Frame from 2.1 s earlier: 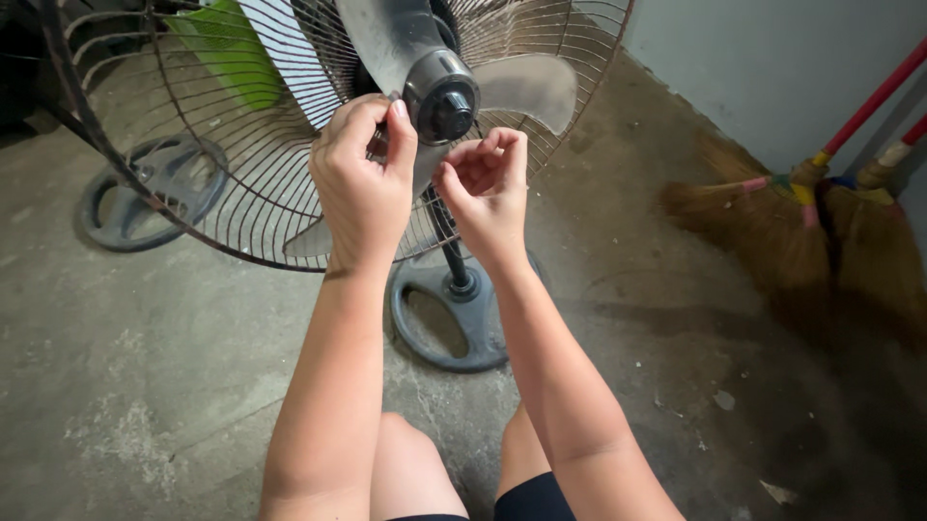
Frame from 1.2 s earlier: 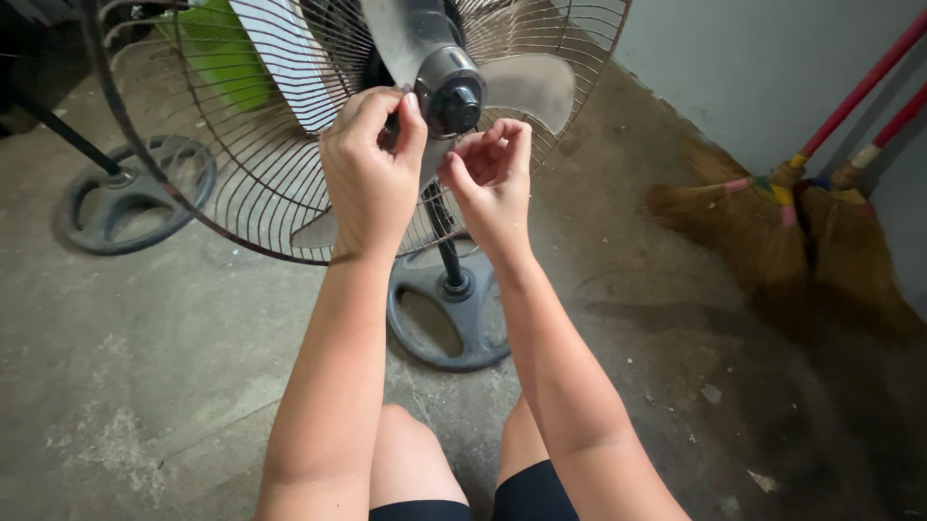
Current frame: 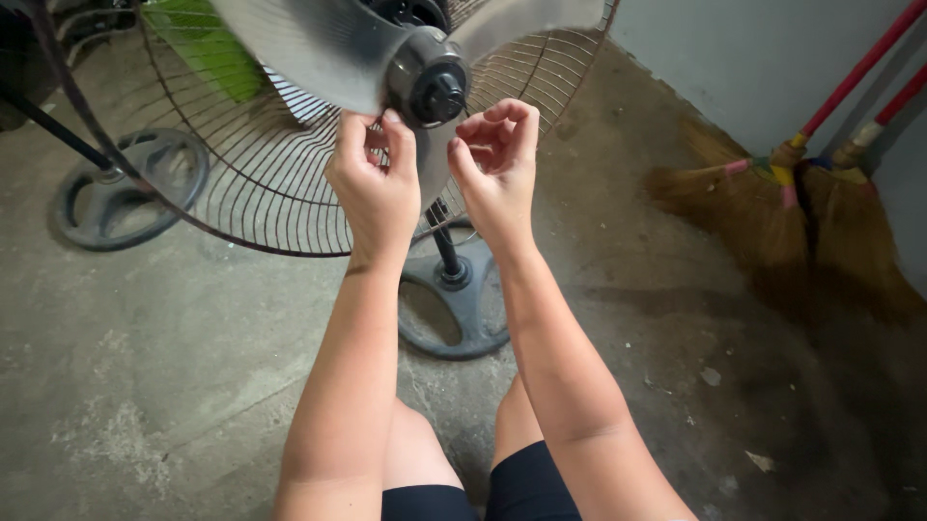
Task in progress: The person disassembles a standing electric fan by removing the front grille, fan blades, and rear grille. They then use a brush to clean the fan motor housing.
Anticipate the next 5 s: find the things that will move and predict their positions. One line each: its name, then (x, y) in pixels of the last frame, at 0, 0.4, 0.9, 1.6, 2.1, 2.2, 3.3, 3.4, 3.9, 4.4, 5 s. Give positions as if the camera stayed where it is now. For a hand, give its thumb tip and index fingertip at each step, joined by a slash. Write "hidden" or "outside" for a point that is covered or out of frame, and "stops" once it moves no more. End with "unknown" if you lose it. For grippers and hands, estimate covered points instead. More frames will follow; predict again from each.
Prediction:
three-blade gray fan propeller: (423, 69) (435, 75) (463, 84) (473, 84) (474, 92) (473, 90) (464, 98) (467, 106) (477, 106) (471, 102) (461, 113)
black round blade cap: (440, 95) (440, 95) (479, 105) (492, 111) (490, 118) (489, 118) (490, 118) (492, 122) (498, 121) (488, 124) (487, 131)
standing fan with rear wire grille: (408, 65) (408, 65) (418, 79) (419, 81) (412, 85) (410, 87) (397, 103) (402, 112) (424, 114) (422, 108) (408, 105)
left hand: (395, 114)/(389, 113) (400, 95)/(397, 107) (452, 65)/(430, 65) (466, 82)/(457, 52) (465, 85)/(458, 59) (466, 85)/(458, 61) (462, 86)/(454, 77) (459, 80)/(451, 71) (460, 76)/(444, 80) (459, 76)/(454, 79) (460, 92)/(470, 89)
right hand: (455, 141)/(489, 116) (459, 150)/(495, 118) (459, 115)/(498, 82) (474, 105)/(510, 98) (465, 120)/(517, 115) (462, 120)/(515, 111) (534, 115)/(510, 126) (533, 133)/(505, 136) (526, 157)/(532, 146) (471, 145)/(516, 125) (456, 136)/(506, 125)

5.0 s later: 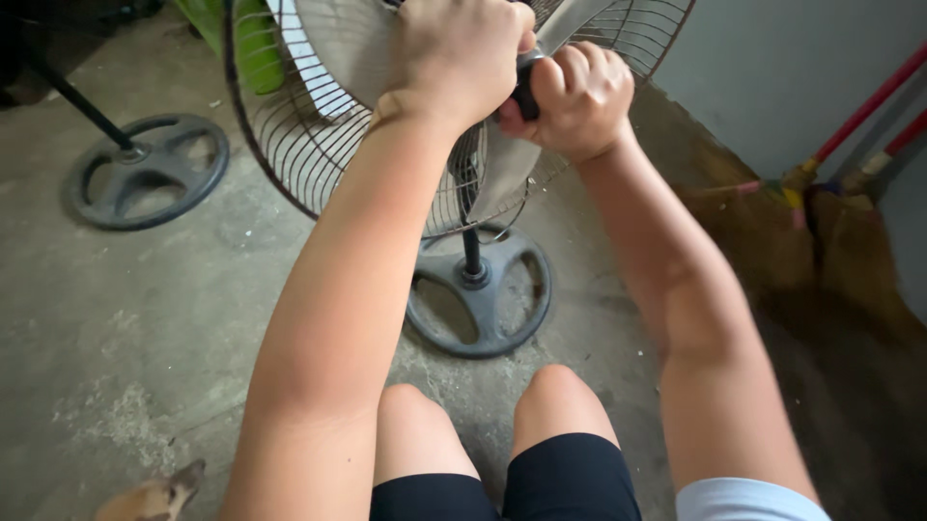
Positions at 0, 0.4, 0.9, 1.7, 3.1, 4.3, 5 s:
three-blade gray fan propeller: (510, 67) (538, 52) (556, 48) (558, 41) (526, 62) stops
black round blade cap: (529, 90) (551, 71) (561, 75) (563, 72) (548, 74) stops
standing fan with rear wire grille: (463, 51) (479, 33) (491, 36) (505, 20) outside stops
left hand: (513, 44)/(522, 44) (540, 49)/(535, 13) (534, 47)/(532, 7) (520, 69)/(512, 30) (519, 115)/(533, 101) (510, 108)/(535, 100) (506, 105)/(531, 99)
right hand: (500, 91)/(551, 84) (550, 62)/(559, 83) (566, 62)/(573, 97) (553, 88)/(607, 57) (537, 101)/(570, 51) (536, 96)/(559, 52) (538, 95)/(569, 50)

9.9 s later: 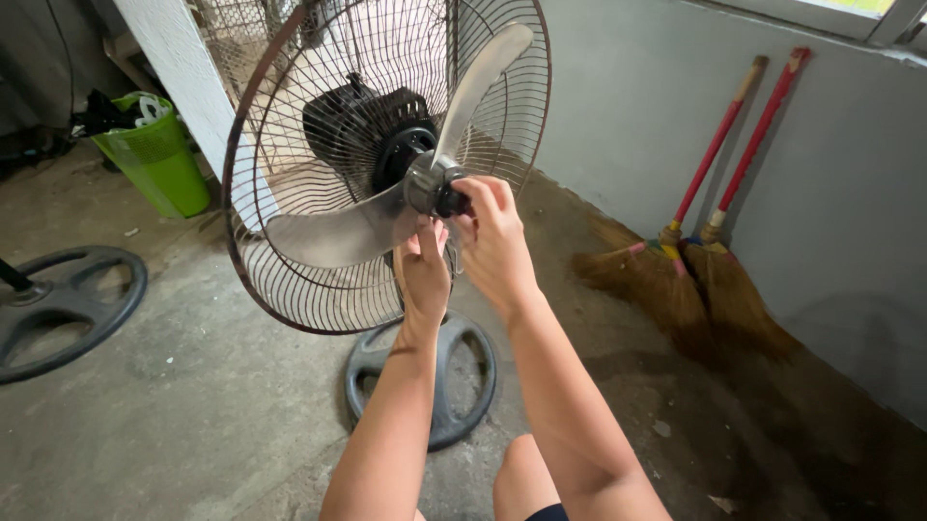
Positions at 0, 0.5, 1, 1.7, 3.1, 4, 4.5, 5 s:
three-blade gray fan propeller: (430, 182) (428, 182) (431, 187) (440, 179) (439, 188) (459, 219) (514, 238) (633, 350)
black round blade cap: (452, 195) (453, 196) (465, 200) (489, 181) (485, 193) (499, 223) (563, 265) (695, 408)
left hand: (419, 220)/(440, 218) (419, 220)/(436, 216) (420, 220)/(441, 220) (446, 206)/(435, 195) (450, 218)/(444, 223) (468, 248)/(458, 254) (515, 266)/(508, 271) (614, 383)/(588, 352)
right hand: (459, 214)/(458, 182) (458, 215)/(453, 188) (462, 214)/(475, 178) (465, 187)/(477, 154) (460, 203)/(460, 159) (474, 231)/(492, 187) (608, 251)/(570, 249) (728, 401)/(691, 382)

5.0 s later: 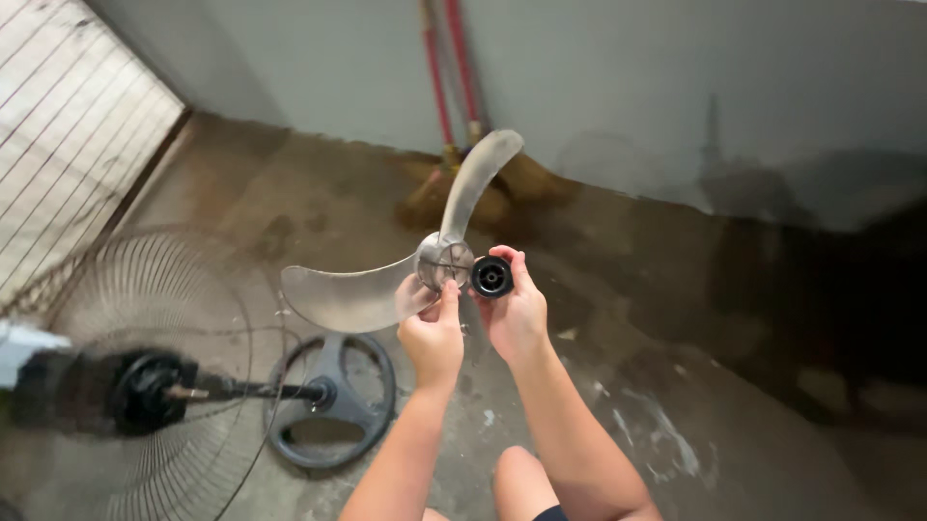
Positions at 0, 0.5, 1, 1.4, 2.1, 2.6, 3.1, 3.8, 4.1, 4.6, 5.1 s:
three-blade gray fan propeller: (443, 260) (642, 311) (898, 372) outside outside outside outside outside stops
black round blade cap: (491, 276) (708, 361) outside outside outside outside outside outside stops
left hand: (451, 287)/(426, 275) (680, 367)/(650, 337) outside outside outside outside outside outside (843, 317)/(824, 283) (605, 402)/(568, 385) (429, 421)/(415, 406)
right hand: (523, 254)/(497, 256) (773, 361)/(738, 343) outside outside outside outside outside outside (894, 287)/(901, 254) (620, 355)/(609, 327) (429, 374)/(426, 367)

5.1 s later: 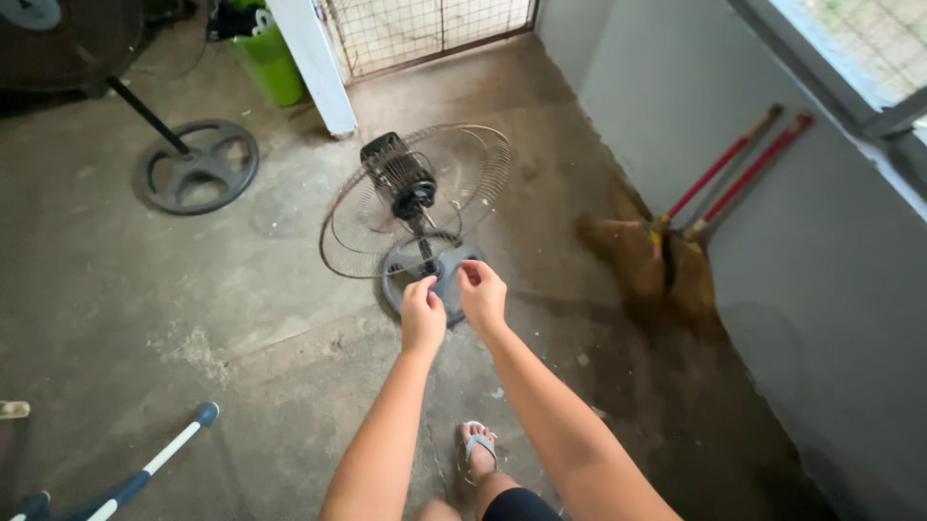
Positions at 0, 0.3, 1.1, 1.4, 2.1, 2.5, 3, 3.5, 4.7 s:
small metal shaft pin: hidden hidden (432, 234) (430, 238) (467, 252) (560, 316) outside outside outside
left hand: (431, 294)/(432, 278) (421, 275)/(427, 267) (423, 249)/(433, 250) (425, 246)/(434, 249) (440, 254)/(448, 253) (538, 299)/(549, 300) (717, 500)/(729, 505) outside outside
right hand: (460, 270)/(463, 265) (448, 250)/(456, 242) (429, 237)/(437, 230) (429, 243)/(437, 235) (460, 255)/(474, 250) (554, 318)/(568, 317) outside outside outside

